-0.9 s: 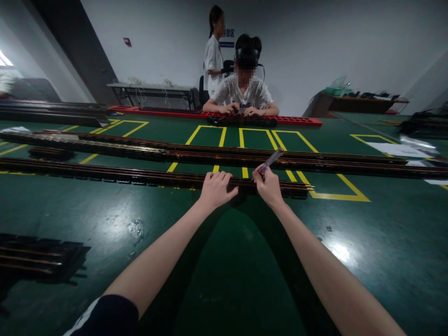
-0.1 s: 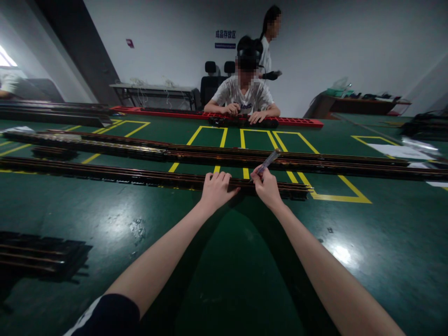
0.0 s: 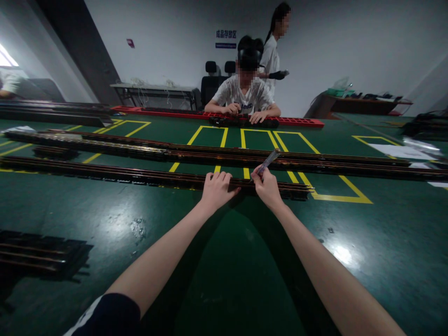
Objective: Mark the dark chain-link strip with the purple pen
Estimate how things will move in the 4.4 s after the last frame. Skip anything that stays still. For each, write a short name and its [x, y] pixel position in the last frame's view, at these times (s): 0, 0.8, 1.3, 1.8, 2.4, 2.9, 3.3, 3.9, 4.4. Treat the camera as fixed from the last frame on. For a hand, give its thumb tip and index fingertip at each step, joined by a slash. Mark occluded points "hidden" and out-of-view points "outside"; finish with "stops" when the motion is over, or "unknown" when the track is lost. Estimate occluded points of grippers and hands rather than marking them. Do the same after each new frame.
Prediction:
purple pen: [267, 163] [267, 163] [274, 164] [276, 163] [275, 164] stops
long dark chain-link strip: [156, 177] [156, 177] [156, 177] [156, 177] [155, 177] [150, 177] [144, 176] stops
left hand: [239, 186]/[231, 179] [239, 187]/[232, 179] [238, 186]/[232, 178] [239, 187]/[233, 178] [238, 187]/[233, 178] [234, 185]/[235, 177] [229, 185]/[234, 177] stops

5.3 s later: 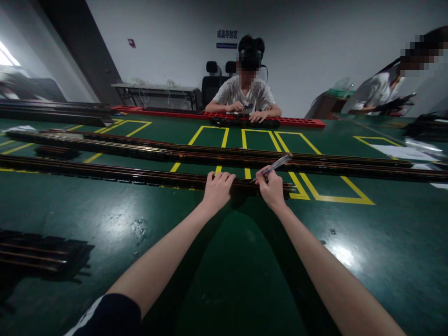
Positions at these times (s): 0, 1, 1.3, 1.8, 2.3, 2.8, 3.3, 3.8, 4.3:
long dark chain-link strip: [142, 176] [141, 177] [142, 177] [141, 176] [133, 175] stops
left hand: [229, 185]/[235, 177] [240, 188]/[236, 179] [239, 187]/[235, 179] [237, 186]/[235, 178] [233, 185]/[236, 177] stops

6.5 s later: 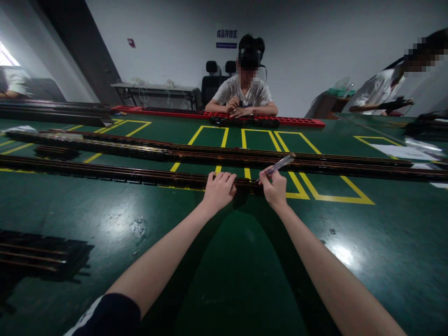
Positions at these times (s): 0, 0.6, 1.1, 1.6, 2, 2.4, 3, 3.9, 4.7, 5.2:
purple pen: [279, 165] [279, 165] [284, 164] [280, 164] [284, 165] [291, 167] [303, 172] [263, 193] [264, 193] [269, 190]
long dark chain-link strip: [122, 174] [120, 174] [119, 174] [120, 174] [118, 173] [115, 174] [107, 172] [98, 172] [130, 176] [144, 177]
right hand: [259, 169]/[260, 177] [260, 169]/[261, 177] [265, 167]/[265, 176] [262, 169]/[262, 177] [266, 168]/[266, 175] [272, 169]/[271, 176] [285, 170]/[284, 178] [253, 187]/[260, 189] [260, 188]/[262, 189] [272, 190]/[269, 187]

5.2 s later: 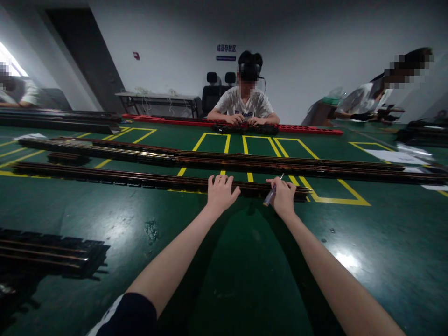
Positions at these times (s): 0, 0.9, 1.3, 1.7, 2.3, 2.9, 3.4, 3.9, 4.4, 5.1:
purple pen: [272, 193] [266, 196] [265, 195] [269, 198] [265, 199] [264, 198] [266, 196] [264, 197] [263, 199] [268, 198]
long dark chain-link strip: [155, 181] [172, 183] [173, 183] [184, 184] [188, 184] [200, 185] [212, 185] [214, 185] [227, 188] [242, 189]
left hand: [238, 185]/[234, 178] [234, 184]/[233, 180] [232, 183]/[232, 180] [230, 182]/[231, 182] stops
right hand: [274, 193]/[271, 189] [266, 196]/[263, 191] [265, 192]/[262, 188] [271, 189]/[264, 192] [264, 192]/[260, 190] [260, 193]/[261, 190] [272, 193]/[265, 190] [261, 192]/[260, 188] [264, 195]/[258, 190] [272, 191]/[264, 191]

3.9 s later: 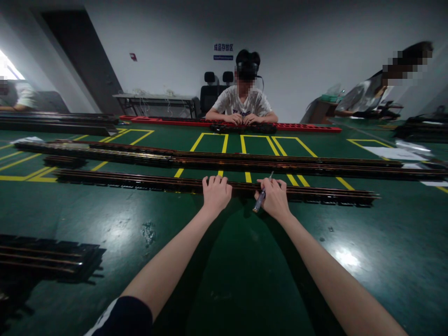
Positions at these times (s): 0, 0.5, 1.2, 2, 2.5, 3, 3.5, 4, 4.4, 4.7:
long dark chain-link strip: [211, 186] [224, 188] [240, 189] [251, 190] [254, 190] [268, 191] [268, 192] [281, 193] stops
right hand: [259, 191]/[258, 188] [262, 194]/[256, 189] [270, 191]/[262, 191] [267, 191]/[263, 192] [258, 192]/[258, 190] [270, 193]/[265, 191] [259, 191]/[260, 189] [268, 193]/[262, 191] [257, 192]/[255, 182] [258, 191]/[254, 186]

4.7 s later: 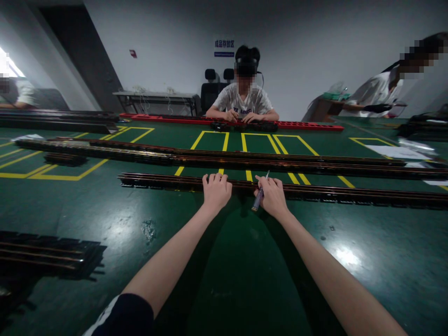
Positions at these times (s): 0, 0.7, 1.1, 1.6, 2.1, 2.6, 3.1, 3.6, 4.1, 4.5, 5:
long dark chain-link strip: [284, 191] [299, 193] [302, 193] [313, 194] [313, 194] [330, 194] [331, 194] [349, 196] [347, 195] [346, 195] [354, 195]
left hand: [227, 180]/[229, 179] [228, 181]/[229, 181] [228, 180]/[229, 180] [228, 181]/[229, 181] [228, 181]/[229, 181] [229, 181]/[230, 182] [229, 181]/[229, 181] [229, 181]/[230, 181] [229, 181]/[230, 181] [229, 182]/[233, 181] [205, 179]/[213, 177]

